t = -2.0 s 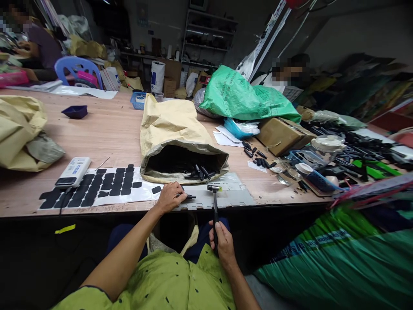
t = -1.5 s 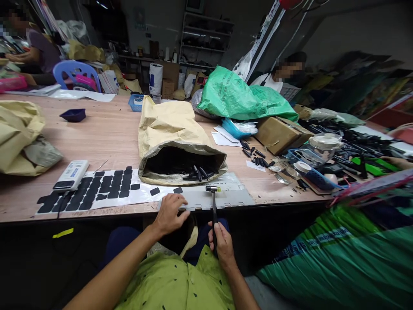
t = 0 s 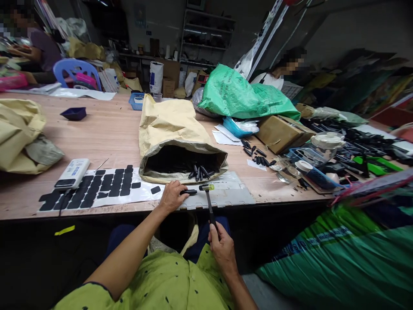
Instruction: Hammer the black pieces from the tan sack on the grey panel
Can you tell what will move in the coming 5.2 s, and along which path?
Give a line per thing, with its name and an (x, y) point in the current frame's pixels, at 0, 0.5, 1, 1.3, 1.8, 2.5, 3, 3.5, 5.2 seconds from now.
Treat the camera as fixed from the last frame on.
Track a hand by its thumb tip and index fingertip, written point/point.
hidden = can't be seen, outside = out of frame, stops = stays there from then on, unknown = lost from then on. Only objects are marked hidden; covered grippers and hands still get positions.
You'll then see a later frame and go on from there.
slim black piece: (189, 192) (189, 191) (189, 191) (189, 189) (188, 192) (184, 211) hidden hidden hidden
left hand: (188, 194)/(188, 191) (188, 194)/(188, 191) (188, 191)/(187, 192) (185, 187)/(184, 194) (188, 192)/(184, 195) (187, 212)/(181, 215) (182, 238)/(181, 234) (158, 172)/(161, 168) (188, 193)/(187, 189)
right hand: (210, 226)/(207, 225) (208, 227)/(206, 220) (211, 225)/(206, 225) (217, 220)/(209, 221) (216, 220)/(209, 221) (216, 221)/(209, 221) (215, 221)/(209, 221) (215, 220)/(208, 221) (212, 223)/(207, 223)

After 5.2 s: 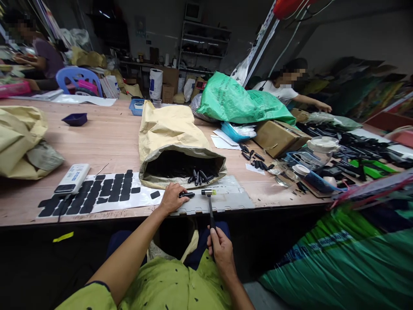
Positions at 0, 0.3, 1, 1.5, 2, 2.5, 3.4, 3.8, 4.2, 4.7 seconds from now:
left hand: (188, 198)/(187, 194) (188, 198)/(187, 194) (188, 198)/(187, 194) (188, 195)/(187, 195) (188, 195)/(187, 199) (185, 223)/(183, 218) (171, 178)/(173, 178) (192, 198)/(192, 192) (186, 198)/(186, 194) (187, 197)/(187, 193)

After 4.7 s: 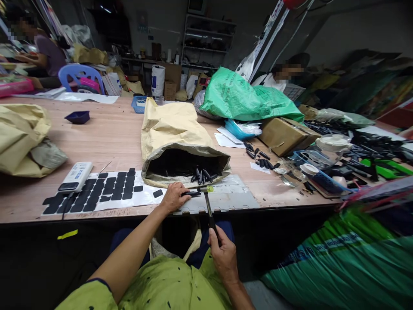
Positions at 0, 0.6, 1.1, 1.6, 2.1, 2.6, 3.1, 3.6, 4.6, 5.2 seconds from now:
small hammer with black handle: (210, 214) (203, 215) (222, 217) (221, 216) (221, 216) (221, 215) (220, 216) (213, 216) (219, 214) (219, 215)
left hand: (190, 196)/(191, 192) (189, 196)/(191, 193) (189, 192)/(189, 195) (190, 192)/(186, 200) (189, 224)/(189, 214) (168, 171)/(164, 174) (191, 197)/(191, 195) (191, 197)/(192, 194) (191, 197)/(192, 194) (180, 237)/(182, 231)
right hand: (210, 231)/(207, 226) (205, 231)/(202, 225) (222, 226)/(215, 226) (222, 226)/(214, 226) (222, 225)/(214, 226) (222, 225)/(214, 225) (221, 225)/(213, 226) (212, 233)/(210, 227) (217, 227)/(213, 227) (215, 224)/(211, 224)

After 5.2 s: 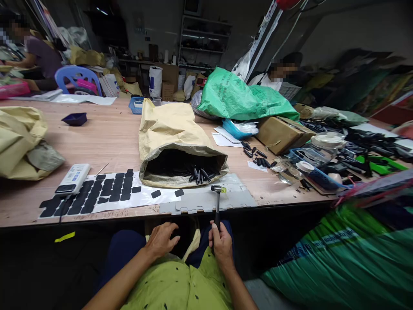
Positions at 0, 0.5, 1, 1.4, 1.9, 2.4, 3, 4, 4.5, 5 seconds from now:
small hammer with black handle: (217, 214) (217, 213) (218, 212) (217, 213) (217, 214) (208, 215) (207, 214) (218, 212) stops
slim black piece: hidden hidden hidden (162, 175) (188, 193) (189, 192) (189, 192) (183, 212) hidden hidden
left hand: (179, 237)/(181, 232) (158, 172)/(158, 170) (165, 177)/(166, 174) (160, 178)/(161, 173) (188, 195)/(189, 190) (187, 195)/(189, 190) (188, 195)/(189, 190) (189, 217)/(189, 214) (182, 206)/(183, 201) (167, 176)/(169, 175)
right hand: (213, 223)/(209, 223) (213, 224)/(209, 223) (213, 223)/(209, 224) (212, 223)/(208, 224) (212, 223)/(208, 224) (208, 231)/(205, 226) (206, 230)/(204, 222) (218, 221)/(210, 223) stops

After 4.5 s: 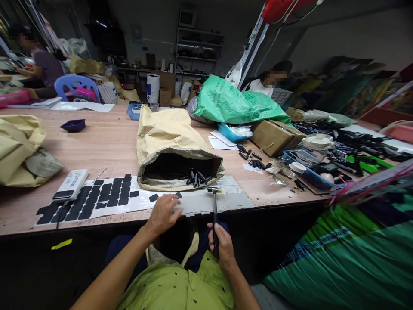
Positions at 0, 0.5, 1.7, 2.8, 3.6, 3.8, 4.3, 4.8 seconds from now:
left hand: (180, 209)/(181, 204) (165, 180)/(167, 178) (184, 198)/(186, 195) (185, 198)/(186, 194) (181, 236)/(183, 230) (184, 220)/(184, 212) (173, 176)/(174, 173) (188, 201)/(188, 196)
right hand: (215, 223)/(208, 226) (215, 223)/(208, 226) (210, 229)/(207, 225) (212, 226)/(207, 224) (217, 223)/(209, 226) stops

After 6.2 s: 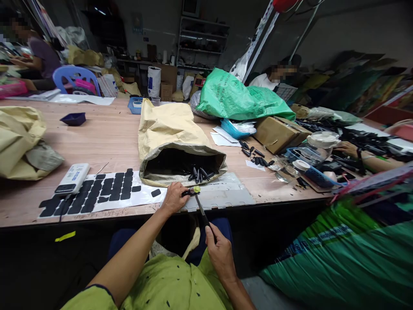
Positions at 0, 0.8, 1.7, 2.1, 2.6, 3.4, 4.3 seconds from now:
small hammer with black handle: (203, 214) (220, 212) (220, 211) (220, 211) (219, 212) (204, 214) (217, 213)
slim black piece: (189, 193) (192, 215) hidden hidden hidden hidden hidden
left hand: (188, 195)/(190, 192) (190, 218)/(190, 214) (178, 176)/(178, 174) (189, 195)/(188, 192) stops
right hand: (206, 228)/(205, 222) (221, 218)/(213, 222) (221, 218)/(212, 223) (221, 217)/(212, 223) (220, 218)/(212, 223) (207, 228)/(205, 224) (219, 217)/(210, 221)

